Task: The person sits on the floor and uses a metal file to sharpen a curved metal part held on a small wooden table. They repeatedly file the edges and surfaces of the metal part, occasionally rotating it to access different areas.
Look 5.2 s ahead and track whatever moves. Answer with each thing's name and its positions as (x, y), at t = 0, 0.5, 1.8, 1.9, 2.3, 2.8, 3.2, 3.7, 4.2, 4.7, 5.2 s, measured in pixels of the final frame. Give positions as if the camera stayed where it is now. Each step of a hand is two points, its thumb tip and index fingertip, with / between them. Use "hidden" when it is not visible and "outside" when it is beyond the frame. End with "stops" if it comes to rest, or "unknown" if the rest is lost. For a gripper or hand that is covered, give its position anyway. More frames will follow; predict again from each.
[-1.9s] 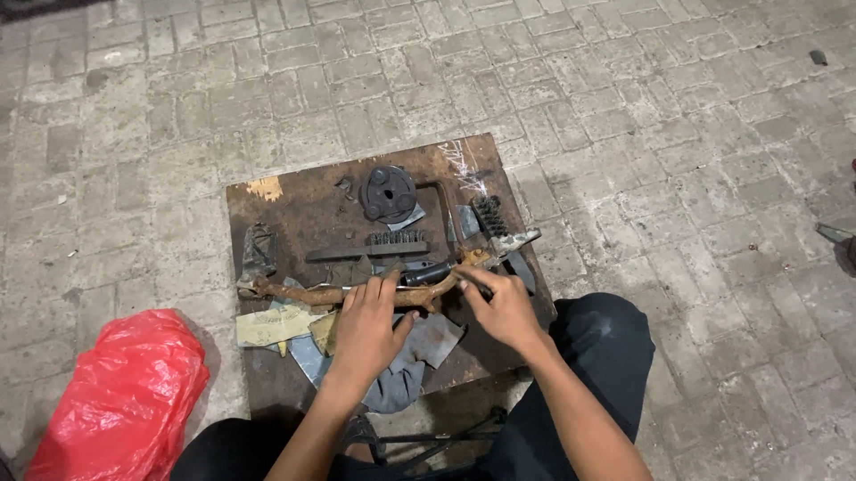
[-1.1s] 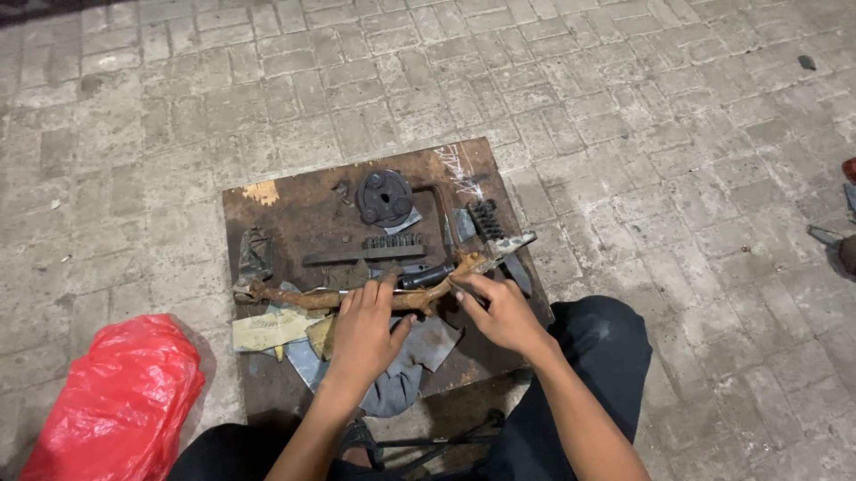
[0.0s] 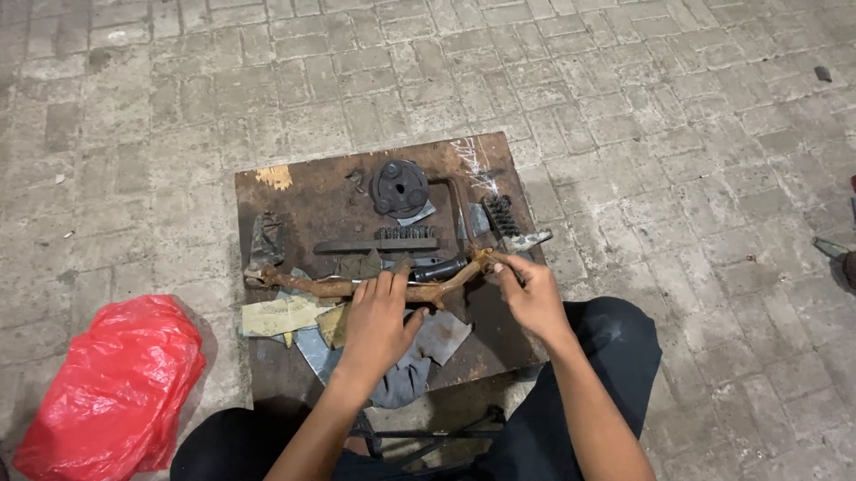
small folded sandpaper piece: (495, 263) (485, 265) (461, 276) (461, 274) (463, 274) (461, 272) (465, 270) (478, 261) (460, 277) (468, 272) (454, 282)
right hand: (505, 271)/(487, 266) (494, 268)/(481, 262) (461, 282)/(451, 284) (462, 276)/(452, 281) (467, 275)/(454, 278) (466, 275)/(453, 278) (472, 271)/(459, 275) (487, 264)/(475, 265) (466, 281)/(453, 280) (470, 274)/(457, 274) (461, 287)/(449, 286)

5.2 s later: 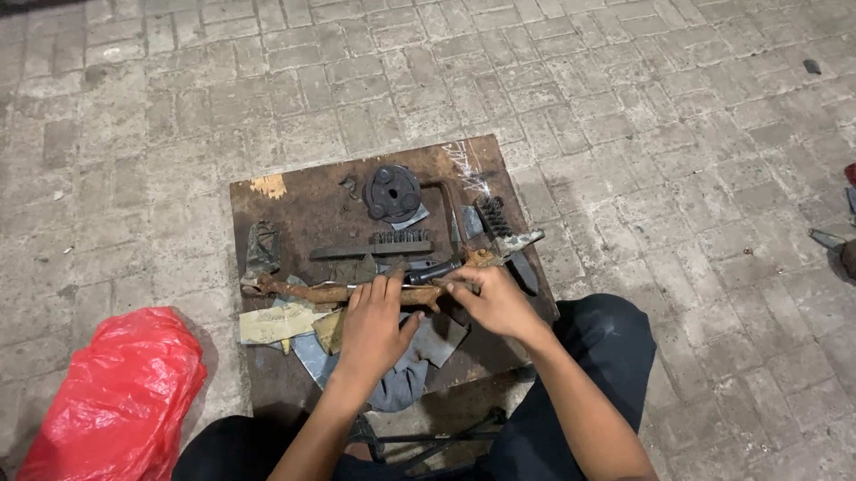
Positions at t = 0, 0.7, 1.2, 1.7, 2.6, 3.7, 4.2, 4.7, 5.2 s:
small folded sandpaper piece: (448, 283) (471, 274) (459, 282) (463, 277) (458, 278) (466, 277) (487, 269) (489, 265) (487, 261)
right hand: (454, 288)/(444, 287) (473, 279)/(469, 274) (465, 284)/(454, 282) (470, 279)/(460, 277) (463, 285)/(452, 276) (470, 282)/(457, 271) (493, 273)/(481, 265) (496, 267)/(484, 261) (495, 265)/(481, 259)

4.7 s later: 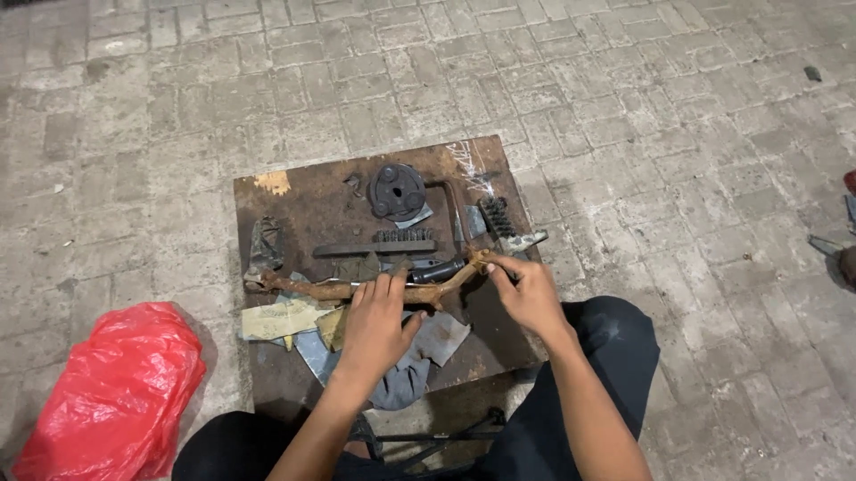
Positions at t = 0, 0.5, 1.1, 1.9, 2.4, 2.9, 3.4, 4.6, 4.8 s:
small folded sandpaper piece: (492, 266) (490, 262) (490, 266) (482, 270) (486, 265) (485, 264) (489, 269) (474, 285) (463, 289)
right hand: (498, 268)/(487, 262) (498, 265)/(484, 259) (496, 275)/(484, 267) (492, 278)/(479, 272) (494, 269)/(482, 261) (490, 266)/(478, 261) (487, 273)/(479, 269) (472, 293)/(474, 290) (463, 300)/(467, 299)

